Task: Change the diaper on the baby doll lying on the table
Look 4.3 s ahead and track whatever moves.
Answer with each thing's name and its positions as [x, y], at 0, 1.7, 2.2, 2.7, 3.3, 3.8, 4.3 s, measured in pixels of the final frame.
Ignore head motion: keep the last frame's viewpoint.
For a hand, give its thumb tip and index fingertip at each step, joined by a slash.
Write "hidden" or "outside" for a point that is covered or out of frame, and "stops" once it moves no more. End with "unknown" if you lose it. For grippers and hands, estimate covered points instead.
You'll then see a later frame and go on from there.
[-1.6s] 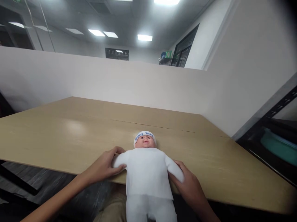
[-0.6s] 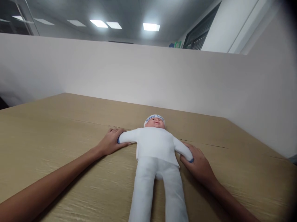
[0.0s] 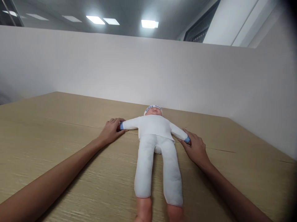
left hand: [126, 129]/[125, 122] outside unknown
right hand: [181, 138]/[183, 130] outside unknown

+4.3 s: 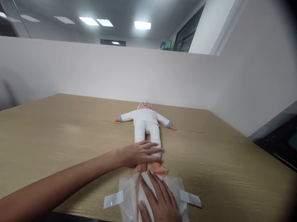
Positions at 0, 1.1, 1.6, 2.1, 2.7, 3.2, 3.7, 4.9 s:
baby doll in white outfit: [146, 121] [139, 111] [142, 114] [146, 120] [144, 121] [144, 121] [143, 131] [143, 131]
white disposable diaper: [151, 210] hidden [147, 145] [145, 145] [145, 145] [145, 145] [146, 141] [144, 136]
left hand: [141, 163]/[161, 162] [160, 118]/[163, 110] [158, 123]/[162, 115] [145, 145]/[152, 133] [119, 153]/[136, 146] [124, 147]/[136, 150] [135, 147]/[135, 147] [139, 119]/[138, 124]

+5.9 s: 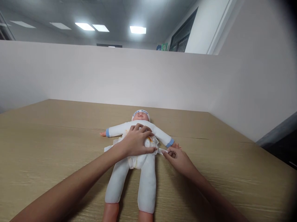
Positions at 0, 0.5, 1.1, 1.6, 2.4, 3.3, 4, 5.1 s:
left hand: [156, 150]/[155, 136] [153, 149]/[153, 131] [131, 132]/[136, 127] [115, 146]/[109, 146] [129, 126]/[128, 129] [134, 167]/[126, 164] [133, 164]/[128, 165] [131, 164]/[126, 161]
right hand: [162, 150]/[169, 157] [148, 132]/[152, 139] [151, 147]/[145, 136] [135, 134]/[131, 135] [130, 130]/[127, 125] [142, 165]/[143, 166] [140, 173]/[137, 167] [138, 173]/[139, 166]

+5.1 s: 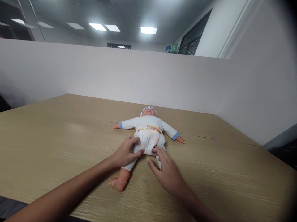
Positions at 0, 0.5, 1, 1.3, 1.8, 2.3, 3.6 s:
baby doll in white outfit: [149, 130] [149, 130] [149, 130] [149, 130] [149, 130] [149, 132] outside
white disposable diaper: [149, 140] [148, 141] [149, 141] [149, 142] [150, 142] [150, 142] outside
left hand: [144, 150]/[139, 148] [145, 148]/[136, 141] [147, 147]/[145, 147] [145, 143]/[145, 144] [140, 143]/[141, 144] [134, 126]/[133, 119] outside
right hand: [150, 157]/[150, 153] [154, 151]/[161, 146] [152, 152]/[153, 155] [155, 150]/[156, 154] [161, 154]/[159, 151] [165, 130]/[168, 124] outside

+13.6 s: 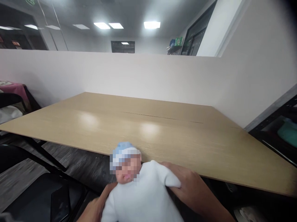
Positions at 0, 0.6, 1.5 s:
baby doll in white outfit: hidden [155, 152] [155, 116]

